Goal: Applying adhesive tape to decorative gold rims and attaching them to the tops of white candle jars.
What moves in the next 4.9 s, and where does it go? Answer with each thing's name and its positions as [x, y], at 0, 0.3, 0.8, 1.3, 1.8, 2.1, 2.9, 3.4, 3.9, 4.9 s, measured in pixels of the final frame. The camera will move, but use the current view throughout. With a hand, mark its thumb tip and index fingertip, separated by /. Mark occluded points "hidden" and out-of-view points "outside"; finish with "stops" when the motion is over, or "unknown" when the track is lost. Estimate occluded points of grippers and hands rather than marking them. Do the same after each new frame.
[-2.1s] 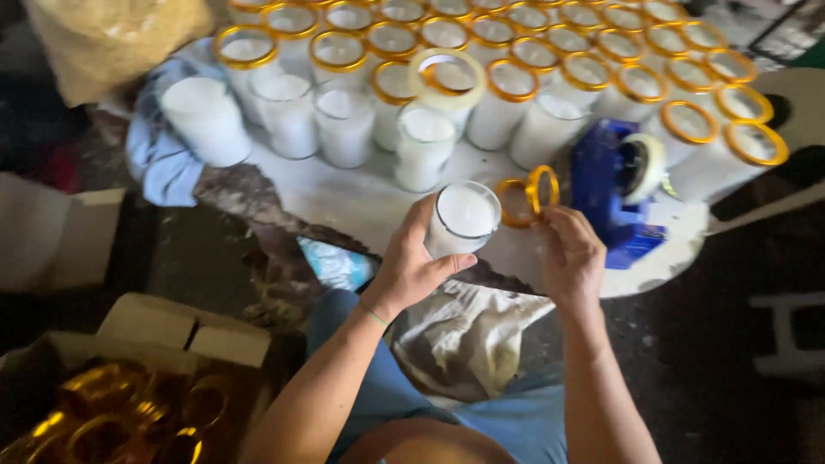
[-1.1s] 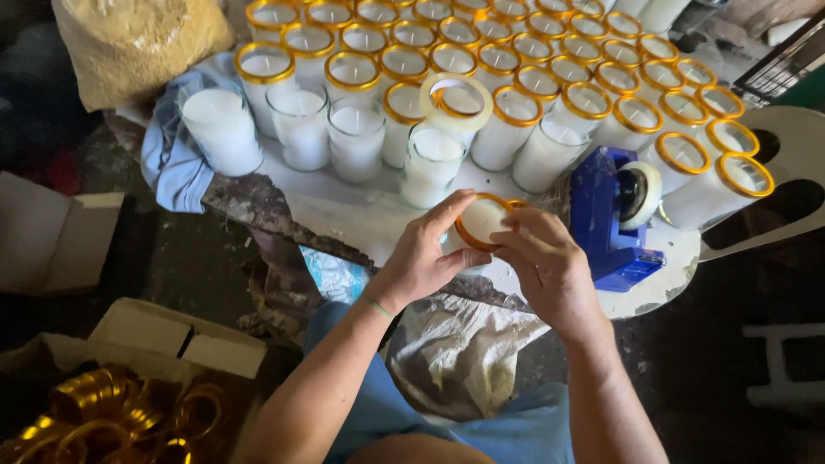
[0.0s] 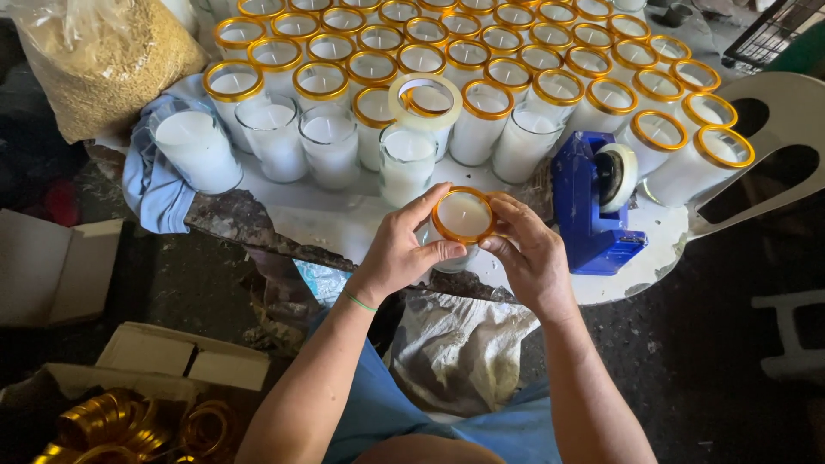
left hand: [468, 251]/[449, 185] [469, 252]/[450, 184] [470, 258]/[434, 177] [615, 319]/[620, 298] [621, 325]/[634, 301] [627, 336]/[630, 287] [438, 260]/[449, 279] [418, 218]/[422, 203] [499, 242]/[440, 185] [492, 269]/[445, 197]
right hand: [478, 239]/[492, 201] [479, 238]/[494, 200] [513, 260]/[541, 209] [659, 242]/[707, 208] [650, 296]/[666, 276] [625, 260]/[626, 240] [561, 322]/[568, 273] [554, 305]/[560, 280] [544, 311]/[554, 284] [489, 287]/[489, 266]

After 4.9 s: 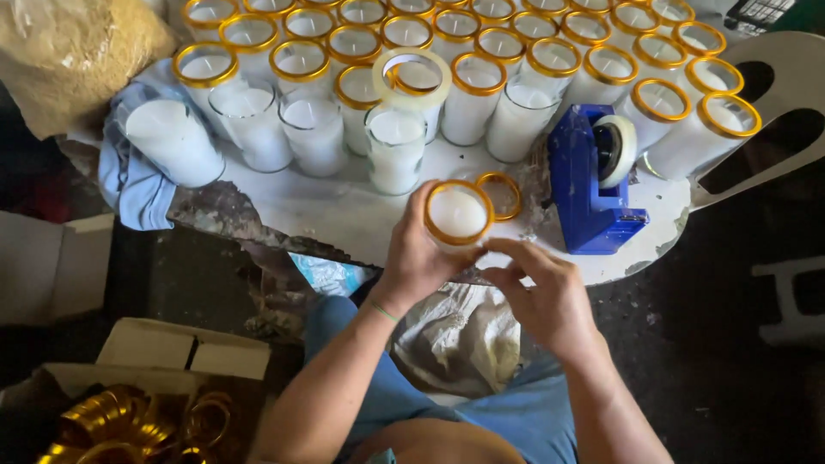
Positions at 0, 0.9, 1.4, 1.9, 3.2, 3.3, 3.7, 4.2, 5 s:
left hand: [489, 251]/[438, 179] [480, 269]/[439, 181] [458, 268]/[440, 183] [491, 278]/[435, 187] [483, 255]/[453, 184] [481, 255]/[452, 184] [488, 255]/[436, 168] [526, 269]/[460, 202] [628, 303]/[637, 277]
right hand: [486, 271]/[485, 249] [490, 248]/[503, 209] [473, 261]/[491, 203] [490, 218]/[488, 197] [457, 209]/[471, 196] [458, 209]/[473, 195] [528, 215]/[529, 203] [658, 204]/[671, 189] [681, 360]/[689, 352]

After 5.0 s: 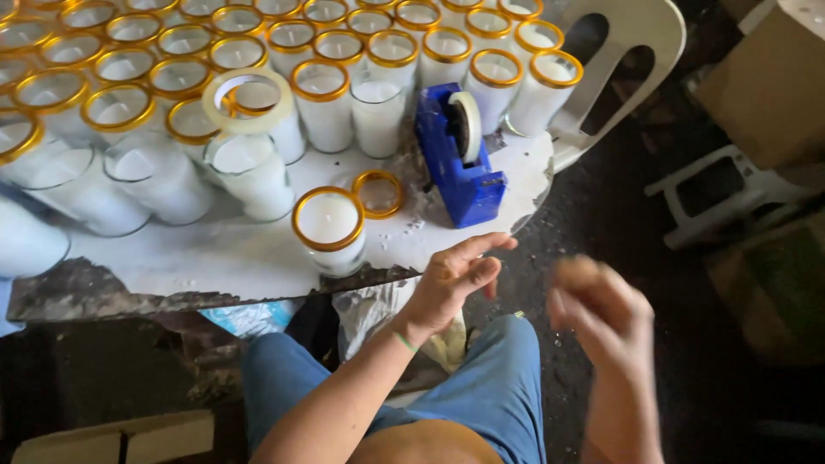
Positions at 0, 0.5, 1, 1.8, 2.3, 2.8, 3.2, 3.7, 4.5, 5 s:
white candle jar: [331, 233] [331, 233] [338, 227] [334, 229] [334, 229] [347, 222] [343, 223] [333, 232] [336, 250] [349, 240]
gold rim: [327, 218] [327, 218] [335, 213] [337, 212] [337, 212] [345, 209] [344, 213] [330, 223] [332, 241] [346, 231]
left hand: [498, 263]/[507, 235] [498, 299]/[469, 230] [357, 259]/[275, 204] [259, 231]/[265, 222] [305, 191]/[301, 189] [377, 242]/[310, 189] [368, 250]/[312, 184] [365, 251]/[295, 192] [348, 291]/[320, 190] [370, 269]/[316, 198]
right hand: [550, 300]/[555, 290] [490, 195]/[481, 179] [443, 221]/[442, 170] [429, 309]/[423, 263] [429, 291]/[423, 262] [412, 319]/[417, 302] [381, 190]/[375, 185] [375, 270]/[374, 244] [358, 250]/[357, 199] [386, 212]/[374, 195]

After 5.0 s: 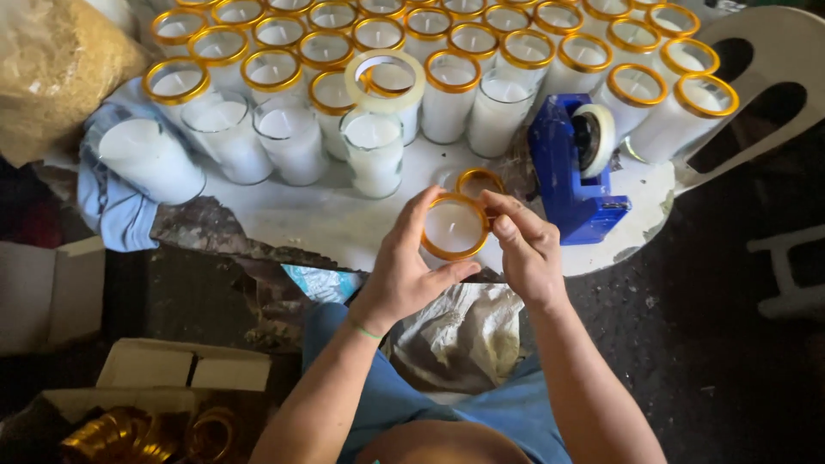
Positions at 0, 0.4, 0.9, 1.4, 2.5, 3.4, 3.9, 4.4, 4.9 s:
left hand: [475, 269]/[439, 188] [466, 265]/[439, 188] [445, 259]/[423, 184] [494, 276]/[450, 212] [602, 347]/[599, 271] [377, 234]/[381, 224] [418, 197]/[425, 198] [495, 253]/[410, 185] [462, 272]/[428, 195]
right hand: [498, 215]/[486, 195] [480, 227]/[474, 197] [499, 222]/[481, 199] [611, 190]/[650, 142] [621, 224]/[614, 206] [553, 319]/[564, 293] [548, 308]/[554, 283] [494, 366]/[506, 335] [481, 196]/[486, 204]

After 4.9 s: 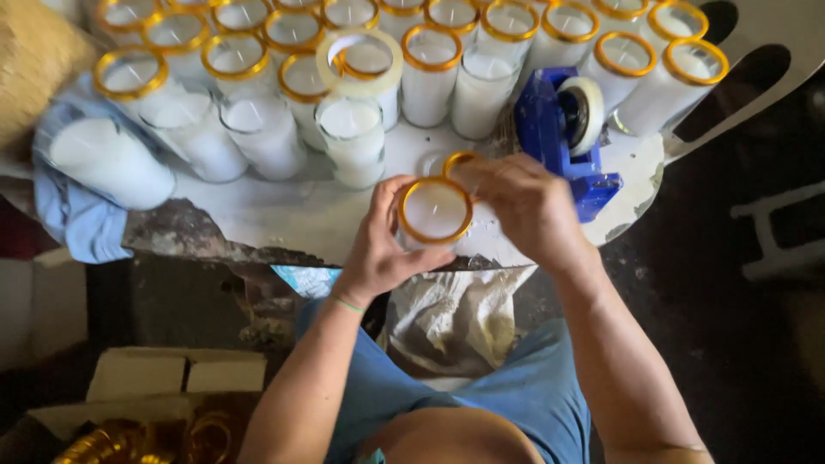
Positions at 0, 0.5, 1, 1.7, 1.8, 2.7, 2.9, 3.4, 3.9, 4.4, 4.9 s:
white candle jar: [432, 219] [414, 217] [412, 229] [431, 229] [451, 233] [645, 134] stops
gold rim: [434, 209] [416, 209] [413, 219] [429, 218] [446, 225] [675, 111] stops
white candle jar: [264, 135] [264, 135] [264, 135] [264, 135] [264, 135] [264, 135] [264, 135] [264, 135] [357, 219] [385, 220] [404, 218]
gold rim: [464, 171] [464, 171] [464, 171] [464, 171] [464, 171] [464, 171] [464, 171] [464, 171] [464, 171] [496, 169] [493, 168]
left hand: [453, 260]/[414, 181] [445, 249]/[391, 168] [423, 272]/[409, 171] [434, 265]/[397, 173] [419, 268]/[395, 173] [399, 245]/[393, 196] [321, 225]/[294, 196] [306, 175]/[262, 147] [377, 245]/[337, 239] [402, 261]/[343, 177] [423, 252]/[363, 168]
right hand: [469, 179]/[474, 188] [475, 260]/[473, 256] [441, 231]/[445, 177] [426, 276]/[455, 172] [438, 278]/[470, 185] [635, 171]/[641, 153] [661, 207]/[659, 205] [593, 256]/[634, 234] [491, 216]/[491, 201] [482, 206]/[496, 203] [500, 196]/[495, 178]

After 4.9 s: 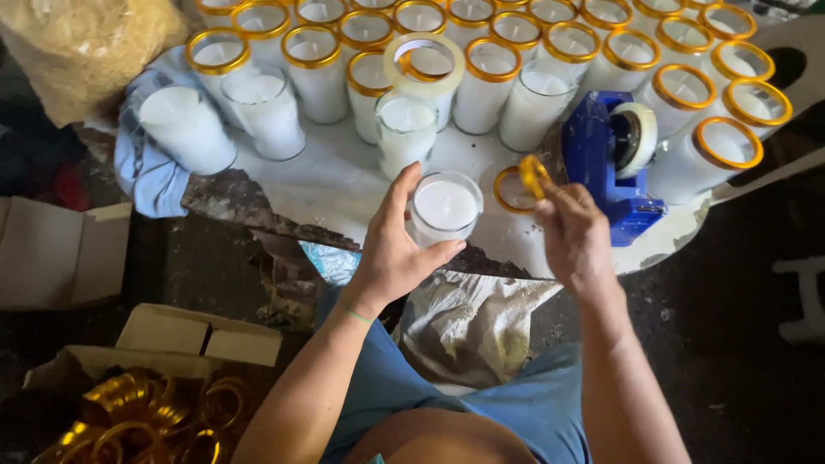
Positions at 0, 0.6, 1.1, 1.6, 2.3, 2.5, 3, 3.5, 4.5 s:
white candle jar: [443, 213] [430, 236] [424, 251] [427, 252] [438, 252] [436, 257] [434, 252] [428, 244] [443, 256]
gold rim: [534, 178] [521, 207] [469, 241] [508, 213] [460, 242] [533, 203] [495, 227] [499, 221] [481, 241]
left hand: [459, 245]/[414, 160] [435, 267]/[399, 191] [435, 273]/[391, 210] [434, 279]/[389, 218] [438, 281]/[414, 238] [437, 284]/[413, 240] [436, 284]/[403, 236] [437, 284]/[390, 219] [438, 287]/[403, 220]
right hand: [537, 205]/[535, 187] [499, 242]/[496, 241] [484, 263]/[468, 266] [499, 238]/[486, 239] [497, 271]/[480, 275] [510, 236]/[503, 237] [480, 263]/[471, 267] [489, 251]/[477, 252] [471, 282]/[454, 274]

